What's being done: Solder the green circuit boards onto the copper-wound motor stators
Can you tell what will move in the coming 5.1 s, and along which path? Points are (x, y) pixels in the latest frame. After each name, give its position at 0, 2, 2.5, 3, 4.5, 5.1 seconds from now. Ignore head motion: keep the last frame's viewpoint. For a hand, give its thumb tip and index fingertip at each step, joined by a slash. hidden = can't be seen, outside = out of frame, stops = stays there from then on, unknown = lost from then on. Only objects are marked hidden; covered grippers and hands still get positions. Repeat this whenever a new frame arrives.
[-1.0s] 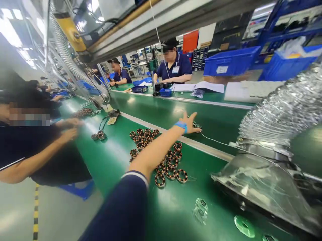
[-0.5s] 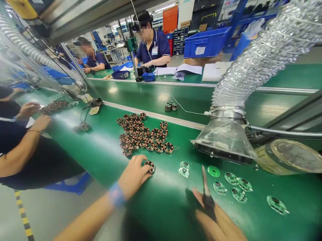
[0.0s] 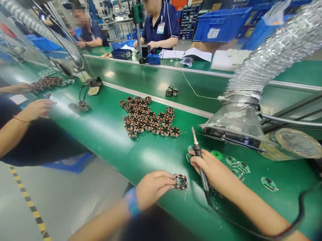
soldering iron: (200, 161) hidden (200, 182) (194, 180) (194, 184) (192, 184)
copper-wound stator: (180, 181) (176, 176) (177, 176) (181, 177) (185, 179) (182, 178)
round green circuit board: (190, 158) (182, 181) (181, 180) (181, 183) (180, 185) (180, 185)
left hand: (175, 186)/(180, 183) (171, 181)/(173, 182) (171, 181)/(173, 183) (171, 188)/(173, 191) (173, 181)/(175, 181) (172, 180)/(175, 184)

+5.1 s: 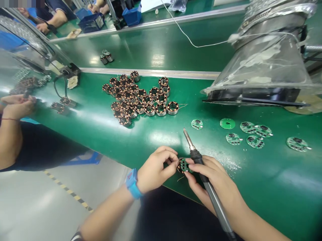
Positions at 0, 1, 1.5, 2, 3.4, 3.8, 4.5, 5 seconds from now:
soldering iron: (199, 164) (212, 193) (212, 197) hidden (212, 165) (223, 191) (214, 190) (202, 165)
right hand: (189, 173)/(186, 165) (223, 205)/(216, 203) (221, 207)/(213, 204) unknown

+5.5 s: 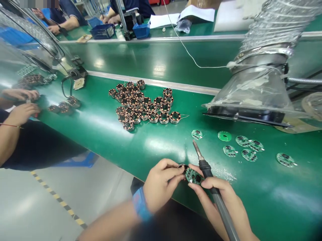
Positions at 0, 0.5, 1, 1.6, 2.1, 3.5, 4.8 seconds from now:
soldering iron: (208, 174) (194, 169) (203, 143) (223, 172) (221, 169) (204, 167) (215, 182)
copper-wound stator: (187, 173) (183, 173) (161, 145) (157, 137) stops
round green circuit board: (193, 176) (183, 171) (161, 142) (156, 134) stops
copper-wound stator: (175, 117) (175, 117) (175, 117) (188, 162) (185, 170) (182, 169) (182, 169)
round green circuit board: (197, 135) (197, 135) (196, 133) (206, 171) (198, 170) (185, 170) (185, 169)
left hand: (182, 174)/(187, 170) (176, 180)/(175, 158) (168, 147)/(161, 128) (181, 164)/(188, 161) (190, 193)/(182, 188) (174, 171)/(176, 170) (175, 175)/(179, 171)
right hand: (194, 182)/(202, 183) (187, 178)/(183, 174) (200, 150)/(193, 148) (216, 181)/(212, 181) (204, 178)/(205, 177) (190, 178)/(189, 170) (226, 208)/(216, 182)

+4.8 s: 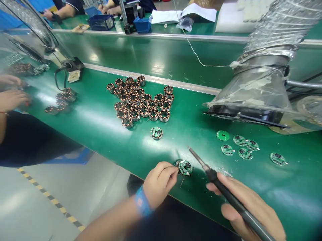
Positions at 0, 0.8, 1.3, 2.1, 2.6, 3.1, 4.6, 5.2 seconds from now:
soldering iron: (215, 179) (216, 196) (202, 165) (209, 168) (223, 173) (217, 198) (219, 170) (235, 175)
copper-wound stator: (182, 167) (183, 167) (183, 167) (190, 168) (189, 169) (189, 169) (199, 172) (198, 170)
round green circuit board: (185, 167) (186, 167) (186, 168) (194, 167) (193, 168) (193, 168) (203, 172) (203, 169)
left hand: (175, 173)/(179, 169) (174, 173)/(179, 169) (175, 171)/(176, 164) (184, 174)/(193, 170) (181, 172)/(184, 172) (179, 171)/(182, 175) (191, 165)/(195, 162) (191, 171)/(195, 172)
right hand: (226, 206)/(216, 180) (228, 206)/(223, 200) (192, 174)/(190, 172) (197, 176)/(197, 173) (215, 187)/(212, 173) (228, 213)/(224, 205) (206, 179)/(211, 175) (223, 187)/(227, 175)

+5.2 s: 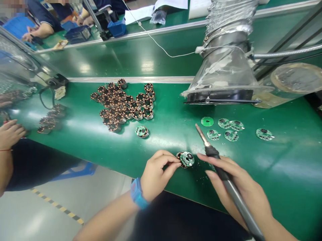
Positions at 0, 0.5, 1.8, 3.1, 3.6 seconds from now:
soldering iron: (215, 159) (212, 189) (205, 152) (208, 152) (208, 147)
copper-wound stator: (184, 160) (184, 159) (181, 158) (163, 136) (163, 136)
round green circuit board: (187, 159) (187, 158) (189, 160) (162, 133) (162, 133)
copper-wound stator: (148, 114) (148, 114) (148, 114) (148, 113) (180, 163)
round green circuit board: (213, 135) (213, 135) (213, 135) hidden (196, 152)
left hand: (178, 163)/(182, 163) (177, 161)/(181, 162) (180, 166)/(183, 159) (151, 117)/(148, 115) (181, 168)/(179, 166)
right hand: (207, 172)/(207, 160) (228, 202)/(220, 197) (193, 166)/(199, 165) (207, 163)/(198, 158) (208, 157)/(197, 156)

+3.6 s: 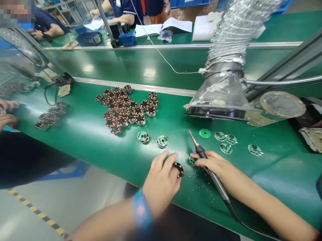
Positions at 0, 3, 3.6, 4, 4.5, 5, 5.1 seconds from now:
soldering iron: (204, 157) (198, 176) (189, 170) (203, 180) (198, 192) (197, 191) (202, 192)
round green circuit board: (193, 161) (174, 169) stops
left hand: (178, 176)/(177, 174) (171, 176)/(170, 179) (168, 168)/(172, 165) (171, 167)/(171, 169) stops
right hand: (204, 167)/(193, 165) (203, 194)/(198, 181) (184, 179)/(182, 173) (206, 192)/(205, 183) (209, 204)/(204, 197) (206, 200)/(202, 194) (210, 202)/(207, 196)

